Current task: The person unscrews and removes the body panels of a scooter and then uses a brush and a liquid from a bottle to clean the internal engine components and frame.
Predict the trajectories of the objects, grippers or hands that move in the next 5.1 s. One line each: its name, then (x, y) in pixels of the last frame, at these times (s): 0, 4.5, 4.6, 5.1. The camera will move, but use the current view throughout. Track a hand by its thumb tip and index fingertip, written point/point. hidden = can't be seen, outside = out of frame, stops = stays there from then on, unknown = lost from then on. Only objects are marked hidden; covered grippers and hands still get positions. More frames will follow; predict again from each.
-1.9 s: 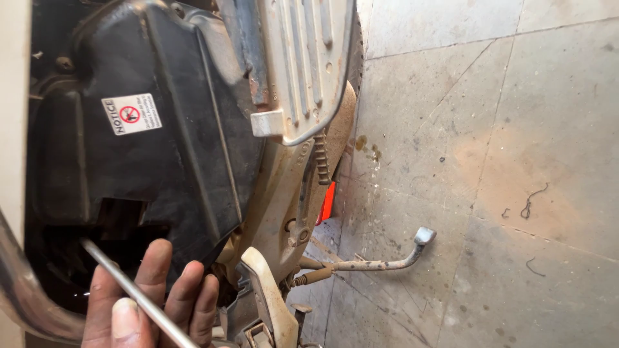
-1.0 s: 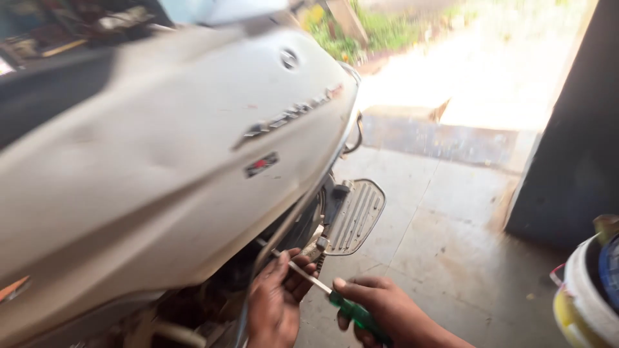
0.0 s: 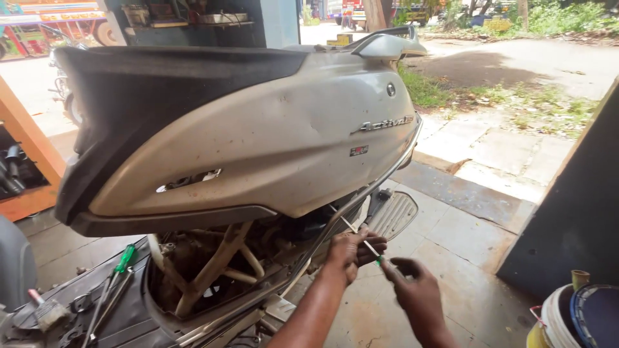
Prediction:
right hand: (392, 263)/(384, 272) (393, 259)/(386, 273) (388, 256)/(380, 266) (378, 265)/(373, 270)

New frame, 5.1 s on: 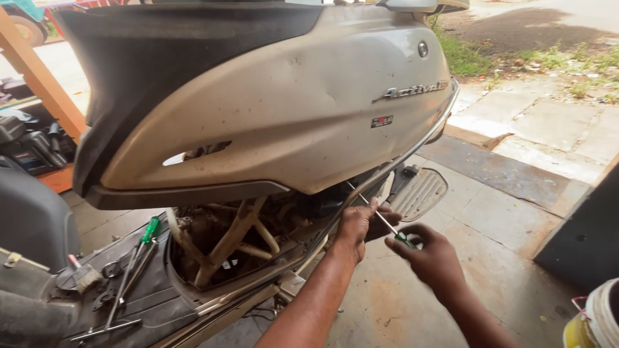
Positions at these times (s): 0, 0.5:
left hand: (375, 199)/(388, 209) (363, 201)/(367, 214)
right hand: (396, 240)/(390, 245) (398, 230)/(389, 229)

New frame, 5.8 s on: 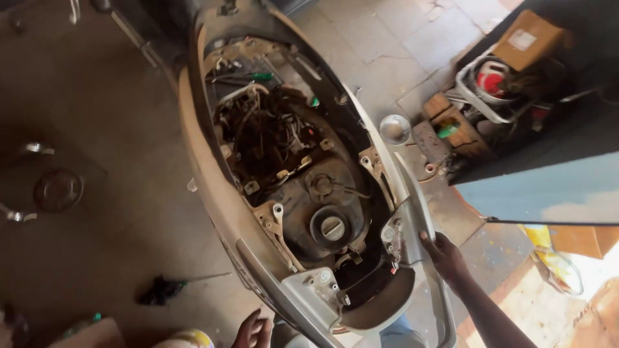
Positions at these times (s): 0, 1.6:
right hand: (423, 236)/(429, 238) (429, 236)/(429, 226)

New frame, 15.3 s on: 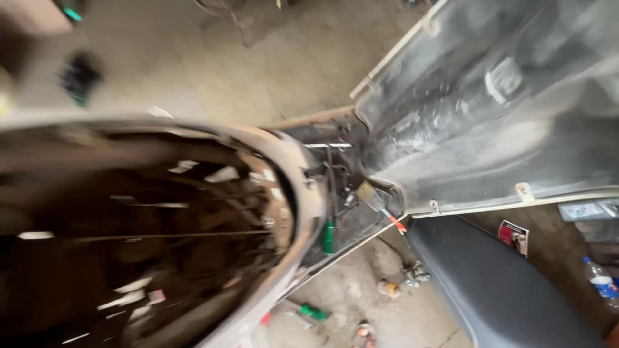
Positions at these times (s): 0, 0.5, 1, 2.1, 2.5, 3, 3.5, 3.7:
small dirty plastic squeeze bottle: (389, 288) (392, 274) hidden outside outside hidden hidden outside

